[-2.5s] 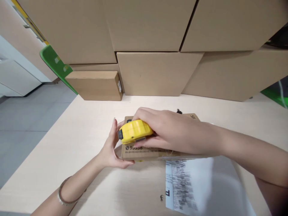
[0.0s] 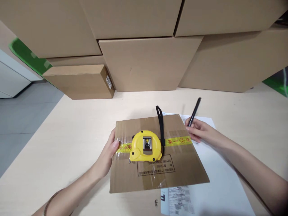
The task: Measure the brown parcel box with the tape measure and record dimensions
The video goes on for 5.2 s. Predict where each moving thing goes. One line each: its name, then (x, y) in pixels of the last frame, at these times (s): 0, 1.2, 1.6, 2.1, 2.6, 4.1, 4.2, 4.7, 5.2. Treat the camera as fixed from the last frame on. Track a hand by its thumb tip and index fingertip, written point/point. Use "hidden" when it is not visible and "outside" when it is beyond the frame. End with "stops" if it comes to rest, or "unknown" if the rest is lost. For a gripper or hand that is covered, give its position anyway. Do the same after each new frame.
black pen: (194, 112) (213, 134) (215, 140) (215, 139) (215, 139) (213, 134) (212, 134) (214, 136) (215, 138)
right hand: (182, 126)/(189, 130) (178, 142)/(185, 138) (178, 142)/(183, 139) (178, 142)/(184, 140) (177, 142)/(184, 140) stops

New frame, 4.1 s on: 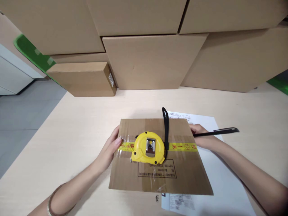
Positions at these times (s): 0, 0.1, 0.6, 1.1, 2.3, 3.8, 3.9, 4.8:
yellow tape measure: (149, 148) (149, 148) (149, 148) (149, 148) (149, 148) (145, 144) (144, 149) (130, 152)
black pen: (216, 132) (215, 132) (217, 134) (218, 136) (217, 131) (180, 116) stops
left hand: (120, 135)/(127, 123) (120, 135)/(128, 123) (120, 135)/(127, 123) (120, 135)/(128, 123) (120, 135)/(128, 123) (120, 136)/(129, 124) (115, 134)/(128, 123) (123, 141)/(128, 127)
right hand: (179, 139)/(185, 138) (178, 139)/(184, 138) (179, 139)/(183, 138) (179, 139)/(183, 138) (181, 138)/(185, 137) (138, 161)/(147, 131) (137, 166)/(142, 137) (120, 164)/(111, 147)

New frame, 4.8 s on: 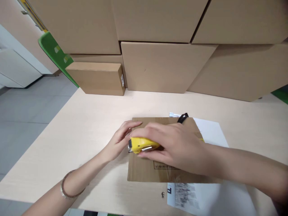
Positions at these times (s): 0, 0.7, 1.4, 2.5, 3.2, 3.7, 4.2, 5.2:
yellow tape measure: (145, 145) (202, 139) (227, 137) hidden (187, 177) (165, 114) (162, 106) (225, 128)
left hand: (135, 136)/(139, 124) (136, 146)/(141, 124) (135, 142)/(141, 125) (151, 165)/(161, 138) (171, 194)/(167, 156) (155, 178)/(187, 178) (162, 181)/(188, 178) (136, 145)/(140, 128)
right hand: (136, 154)/(127, 138) (197, 147)/(190, 130) (223, 145)/(217, 128) unknown

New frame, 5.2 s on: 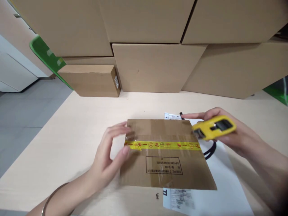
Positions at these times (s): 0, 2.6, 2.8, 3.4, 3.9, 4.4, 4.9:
brown parcel box with yellow tape: (164, 153) (165, 131) (165, 132) (163, 135) (164, 153) (164, 153) (164, 156)
yellow tape measure: (215, 128) hidden (192, 116) (147, 113) (170, 151) (163, 144) (163, 144)
black pen: (182, 116) (182, 116) (182, 116) (182, 116) (182, 116) (182, 116) (195, 120)
left hand: (127, 148)/(130, 131) (129, 160)/(124, 124) (127, 161)/(124, 124) (128, 157)/(123, 117) (128, 129)/(134, 123) (130, 128)/(137, 123) (129, 127)/(137, 122)

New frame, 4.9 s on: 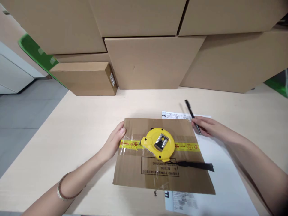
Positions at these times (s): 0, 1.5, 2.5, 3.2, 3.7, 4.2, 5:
brown parcel box with yellow tape: (162, 154) (162, 155) (161, 154) (160, 155) (160, 154) (160, 154) (158, 159)
yellow tape measure: (159, 143) (159, 143) (158, 144) (130, 143) hidden hidden (195, 200)
black pen: (193, 116) (222, 121) (179, 119) stops
left hand: (125, 126)/(134, 120) (123, 123)/(134, 123) (122, 130)/(134, 127) (114, 135)/(129, 120) (124, 140)/(134, 127) (124, 139)/(134, 127) (151, 199)/(158, 163)
right hand: (189, 121)/(194, 127) (188, 127)/(196, 127) (155, 154)/(153, 127) (129, 149)/(115, 135) unknown

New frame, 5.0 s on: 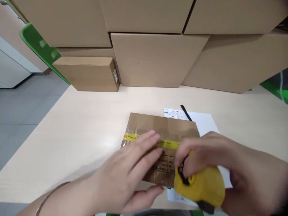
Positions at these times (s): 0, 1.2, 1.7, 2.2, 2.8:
brown parcel box with yellow tape: (165, 149) (165, 149) (162, 148) (156, 143) (168, 135)
yellow tape measure: (200, 185) (183, 135) hidden hidden (162, 110)
left hand: (159, 185)/(165, 151) outside/(184, 186) (130, 126)/(134, 116) (115, 114)/(122, 104) (140, 161)/(116, 114)
right hand: (202, 184)/(188, 180) (190, 127)/(171, 125) unknown

